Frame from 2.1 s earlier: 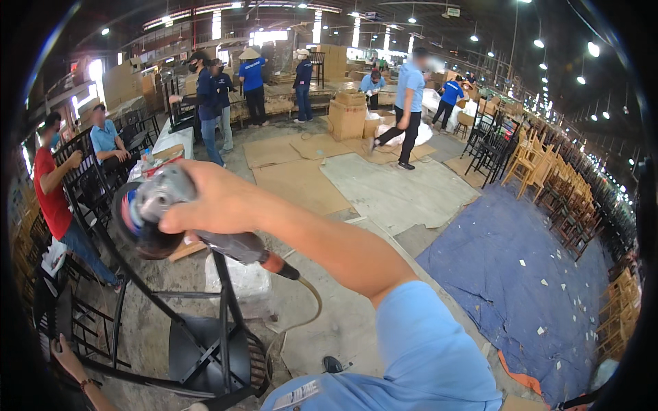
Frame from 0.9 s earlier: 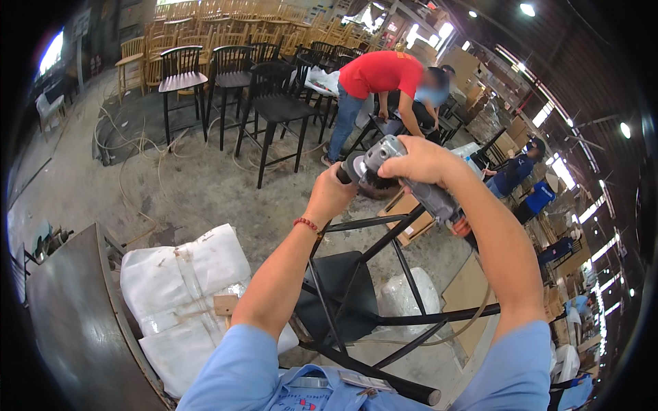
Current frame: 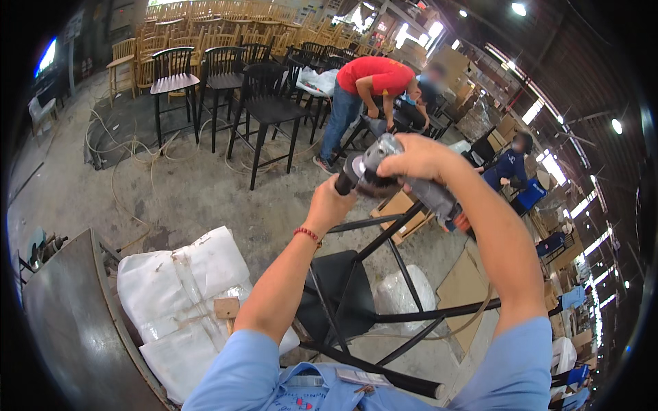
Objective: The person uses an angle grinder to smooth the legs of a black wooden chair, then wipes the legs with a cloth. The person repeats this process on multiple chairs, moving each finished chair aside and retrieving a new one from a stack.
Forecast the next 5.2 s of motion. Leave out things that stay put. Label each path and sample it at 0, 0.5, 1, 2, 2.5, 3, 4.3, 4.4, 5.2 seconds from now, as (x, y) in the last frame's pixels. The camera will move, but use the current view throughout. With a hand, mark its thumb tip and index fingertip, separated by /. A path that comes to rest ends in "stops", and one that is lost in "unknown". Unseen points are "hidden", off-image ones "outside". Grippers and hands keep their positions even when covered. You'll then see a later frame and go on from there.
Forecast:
angle grinder: (409, 181) (419, 177) (417, 173) (434, 206) (462, 359) (350, 388) (184, 329) stops
cloth-wrapped applicator bottle: hidden hidden hidden hidden hidden hidden outside outside (495, 375)
left hand: (356, 191)/(349, 184) (355, 194)/(347, 187) (356, 195)/(347, 189) (353, 197)/(343, 188) (279, 301)/(273, 291) (194, 405)/(187, 400) outside outside (429, 374)/(419, 358)
right hand: (383, 172)/(385, 163) (396, 174)/(399, 163) (393, 167)/(398, 162) (413, 194)/(415, 179) (457, 367)/(462, 346) (351, 401)/(349, 383) (223, 331)/(220, 316) (224, 373)/(212, 362) (475, 390)/(480, 374)

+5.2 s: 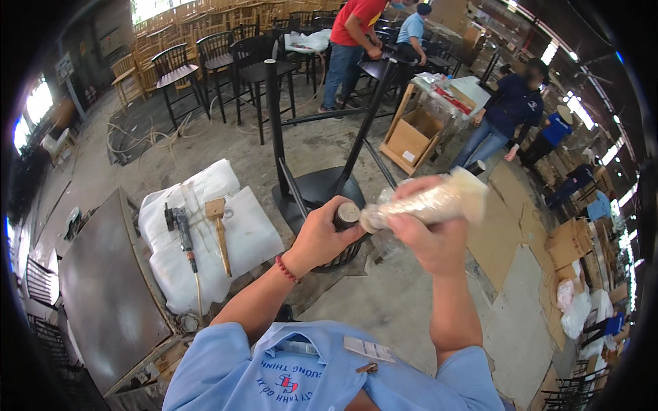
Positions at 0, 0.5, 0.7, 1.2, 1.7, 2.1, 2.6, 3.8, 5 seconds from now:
black wooden bar chair: (321, 190) (320, 193) (320, 190) (322, 191) (332, 186) (350, 186) (352, 183) (344, 176) (331, 186)
cloth-wrapped applicator bottle: (427, 203) (395, 178) (391, 184) (396, 191) (533, 193) (507, 159) (503, 160) (403, 46) (273, 39)
left hand: (367, 229)/(354, 209) (368, 234)/(356, 218) (368, 235)/(356, 220) (370, 240)/(359, 224) (368, 242)/(358, 228) (350, 251)/(342, 239) (344, 264)/(340, 249) (357, 247)/(343, 251) (359, 252)/(351, 245)
right hand: (393, 220)/(401, 200) (364, 197)/(377, 183) (363, 207)/(371, 193) (363, 216)/(371, 196) (517, 184)/(522, 180) (492, 162)/(496, 159) (489, 161)/(492, 163) (394, 52)/(400, 51) (268, 51)/(271, 43)

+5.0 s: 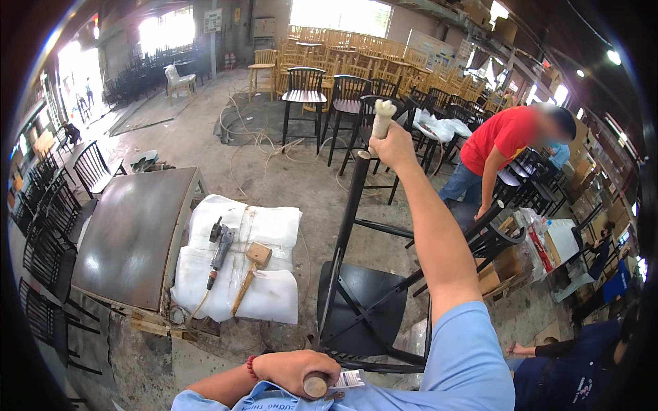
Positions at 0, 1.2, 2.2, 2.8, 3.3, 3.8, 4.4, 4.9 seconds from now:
cloth-wrapped applicator bottle: (380, 125) (179, 318) (176, 310) hidden hidden hidden hidden hidden
left hand: (327, 396)/(326, 386) (162, 389)/(164, 388) outside outside outside unknown
right hand: (370, 138)/(378, 129) (183, 314)/(172, 303) (173, 323)/(169, 312) outside outside unknown

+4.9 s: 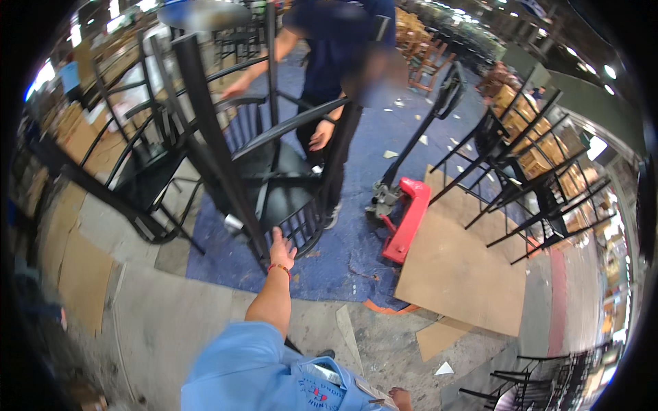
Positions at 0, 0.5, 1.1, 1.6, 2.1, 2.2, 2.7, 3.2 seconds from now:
black wooden bar chair: (265, 180) (271, 168) (253, 168) (234, 168) (214, 166) (213, 163) (205, 158) (298, 315)
left hand: (273, 228)/(279, 233) (262, 218)/(273, 222) (255, 224)/(270, 222) (218, 220)/(235, 223) (195, 229)/(195, 231) (194, 228)/(194, 225) (170, 170)/(178, 181) (340, 286)/(339, 273)
right hand: (396, 383)/(393, 383) (372, 375)/(369, 376) (354, 228)/(351, 235) (283, 199)/(283, 204) (250, 221)/(256, 233) (253, 231)/(263, 237) (227, 240)/(247, 232) (295, 288)/(315, 275)

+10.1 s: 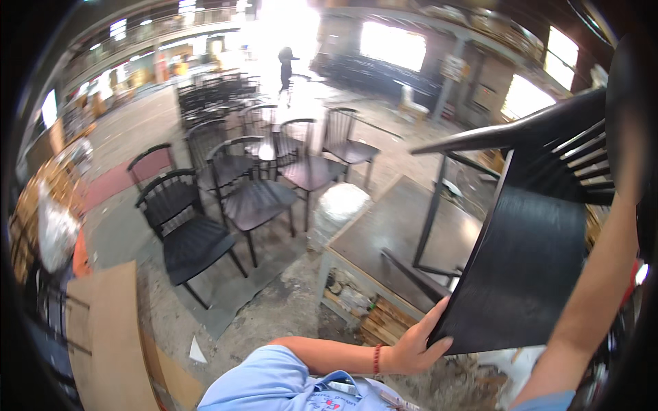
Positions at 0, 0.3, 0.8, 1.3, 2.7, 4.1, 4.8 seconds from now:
angle grinder: (515, 315) (515, 315) (515, 315) (515, 315) (515, 315) outside hidden
black wooden bar chair: (519, 241) (517, 317) (537, 369) (546, 402) (534, 382) stops
left hand: (446, 341)/(447, 299) (444, 292)/(448, 264) (517, 205)/(525, 213) unknown

